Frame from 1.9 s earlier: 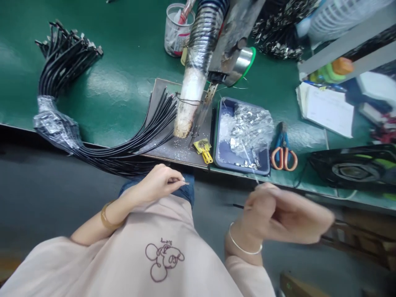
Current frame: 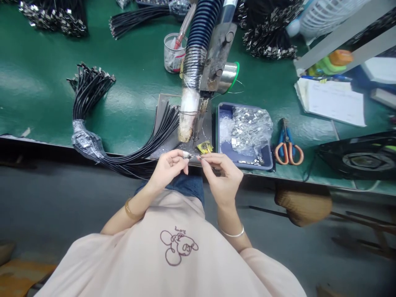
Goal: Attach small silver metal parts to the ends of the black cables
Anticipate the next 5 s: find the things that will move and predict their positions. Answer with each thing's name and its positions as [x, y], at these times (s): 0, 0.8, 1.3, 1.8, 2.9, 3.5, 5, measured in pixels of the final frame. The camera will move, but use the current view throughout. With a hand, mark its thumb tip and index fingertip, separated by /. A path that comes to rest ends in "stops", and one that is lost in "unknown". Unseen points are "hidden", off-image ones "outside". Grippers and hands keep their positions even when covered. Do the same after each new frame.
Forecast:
small silver metal part: [198, 158] [196, 161] [195, 167] [195, 162] [194, 151] [194, 151] [203, 170]
left hand: [196, 160]/[188, 159] [194, 162]/[194, 169] [201, 166]/[190, 176] [198, 163]/[189, 165] [199, 150]/[191, 155] [196, 152]/[191, 156] [199, 172]/[198, 176]
right hand: [202, 160]/[200, 164] [198, 162]/[196, 166] [207, 160]/[203, 165] [200, 165]/[199, 166] [198, 156]/[194, 158] [197, 156]/[194, 159] [224, 158]/[221, 158]

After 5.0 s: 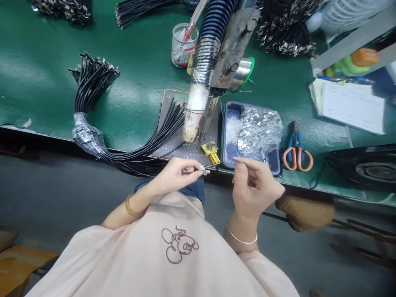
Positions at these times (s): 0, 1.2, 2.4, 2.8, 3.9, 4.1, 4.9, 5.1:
yellow plastic tool: [211, 152] [207, 153] [204, 147] stops
black cable: [144, 171] [124, 165] [143, 168] [144, 168] [143, 168] [143, 168] [143, 171] [143, 171]
small silver metal part: [207, 172] [175, 159] [198, 150] [198, 153] [196, 151] [196, 152] [197, 160] [197, 164]
left hand: [202, 173]/[201, 178] [176, 161]/[173, 162] [200, 154]/[194, 156] [201, 156]/[193, 159] [195, 153]/[192, 157] [195, 156]/[193, 159] [194, 163]/[193, 168] [194, 165]/[196, 171]
right hand: [230, 161]/[226, 160] [204, 155]/[211, 164] [202, 158]/[200, 162] [203, 160]/[200, 164] [201, 157]/[201, 164] [201, 158]/[201, 163] [210, 163]/[208, 164] [199, 165]/[200, 169]

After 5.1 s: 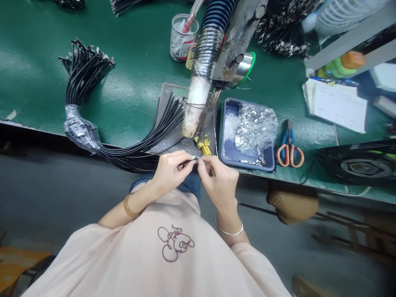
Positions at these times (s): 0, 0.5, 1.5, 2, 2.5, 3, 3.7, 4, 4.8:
small silver metal part: [196, 160] [197, 162] [201, 170] hidden hidden hidden hidden hidden hidden
small silver metal part: hidden hidden [229, 156] [206, 155] [199, 155] [200, 162] [197, 150] [197, 147] [198, 153]
left hand: [193, 161]/[194, 167] [194, 164]/[193, 167] [206, 173]/[197, 174] [197, 159]/[190, 162] [193, 162]/[188, 165] [194, 163]/[192, 170] [199, 153]/[196, 156] [197, 149]/[195, 153] [195, 156]/[191, 161]
right hand: [198, 161]/[199, 165] [201, 164]/[200, 164] [225, 155]/[232, 159] [211, 156]/[213, 156] [202, 158]/[202, 158] [202, 157]/[205, 165] [202, 154]/[201, 160] [201, 152]/[201, 157] [202, 158]/[201, 164]

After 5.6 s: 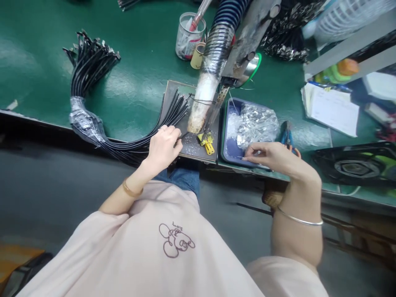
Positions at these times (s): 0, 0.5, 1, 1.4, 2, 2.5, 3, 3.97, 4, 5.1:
black cable: [136, 157] [143, 162] [148, 163] stops
small silver metal part: [243, 158] [241, 152] [216, 151] [202, 149] [202, 150] [201, 154] [201, 156] [203, 155] [204, 155] [201, 146]
left hand: [175, 139]/[178, 142] [200, 157]/[195, 158] [206, 153]/[198, 155] [208, 154]/[198, 157] [203, 154]/[197, 157] [201, 155]/[198, 160] [197, 158]/[198, 165] [203, 157]/[198, 157] [203, 157]/[198, 157] [204, 151]/[198, 151]
right hand: [233, 162]/[245, 162] [237, 153]/[247, 156] [220, 154]/[222, 159] [203, 152]/[201, 153] [203, 153]/[202, 154] [205, 155]/[202, 156] [206, 158]/[202, 159] [209, 159]/[207, 159] [211, 157]/[209, 157] [204, 153]/[203, 157]

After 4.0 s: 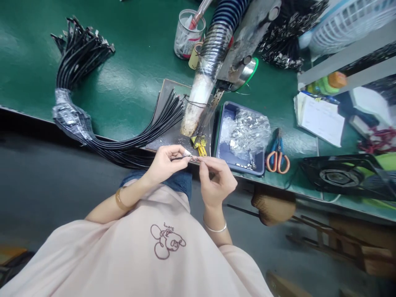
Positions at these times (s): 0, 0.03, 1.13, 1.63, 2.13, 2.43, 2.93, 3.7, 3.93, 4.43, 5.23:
small silver metal part: [195, 158] [196, 158] [194, 149] stops
left hand: [194, 161]/[190, 161] [194, 161]/[189, 160] [196, 154]/[190, 154] [196, 150]/[191, 150] [195, 149]/[191, 149] [195, 150]/[191, 151] [195, 150]/[190, 151] [196, 151]/[191, 151] [196, 151]/[189, 152] [191, 151]/[188, 153] [188, 150]/[190, 153]
right hand: [201, 163]/[199, 163] [203, 162]/[200, 162] [197, 157]/[195, 161] [197, 152]/[196, 155] [196, 154]/[196, 158] [197, 153]/[196, 156] [195, 154]/[194, 158] [196, 151]/[194, 154] [195, 154]/[195, 157] stops

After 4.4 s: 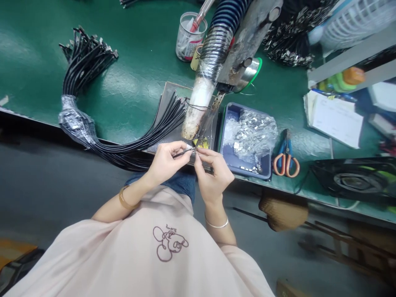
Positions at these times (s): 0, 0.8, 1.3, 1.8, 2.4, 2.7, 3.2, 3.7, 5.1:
small silver metal part: [194, 149] [194, 149] [192, 155] [198, 164] [190, 163] [189, 161] hidden hidden hidden
small silver metal part: hidden hidden hidden hidden [230, 148] [238, 149] [200, 157] [195, 158] [195, 150]
left hand: [192, 154]/[190, 157] [190, 153]/[191, 156] [189, 157]/[189, 162] [196, 169]/[190, 171] [192, 160]/[183, 165] [196, 157]/[182, 164] [192, 160]/[189, 166] [192, 163]/[189, 169] [196, 154]/[191, 155]
right hand: [197, 156]/[196, 159] [196, 156]/[195, 161] [217, 158]/[213, 161] [237, 164]/[228, 168] [227, 147]/[229, 152] [241, 149]/[240, 154] [203, 155]/[199, 162] [198, 157]/[199, 170] [198, 155]/[197, 160]

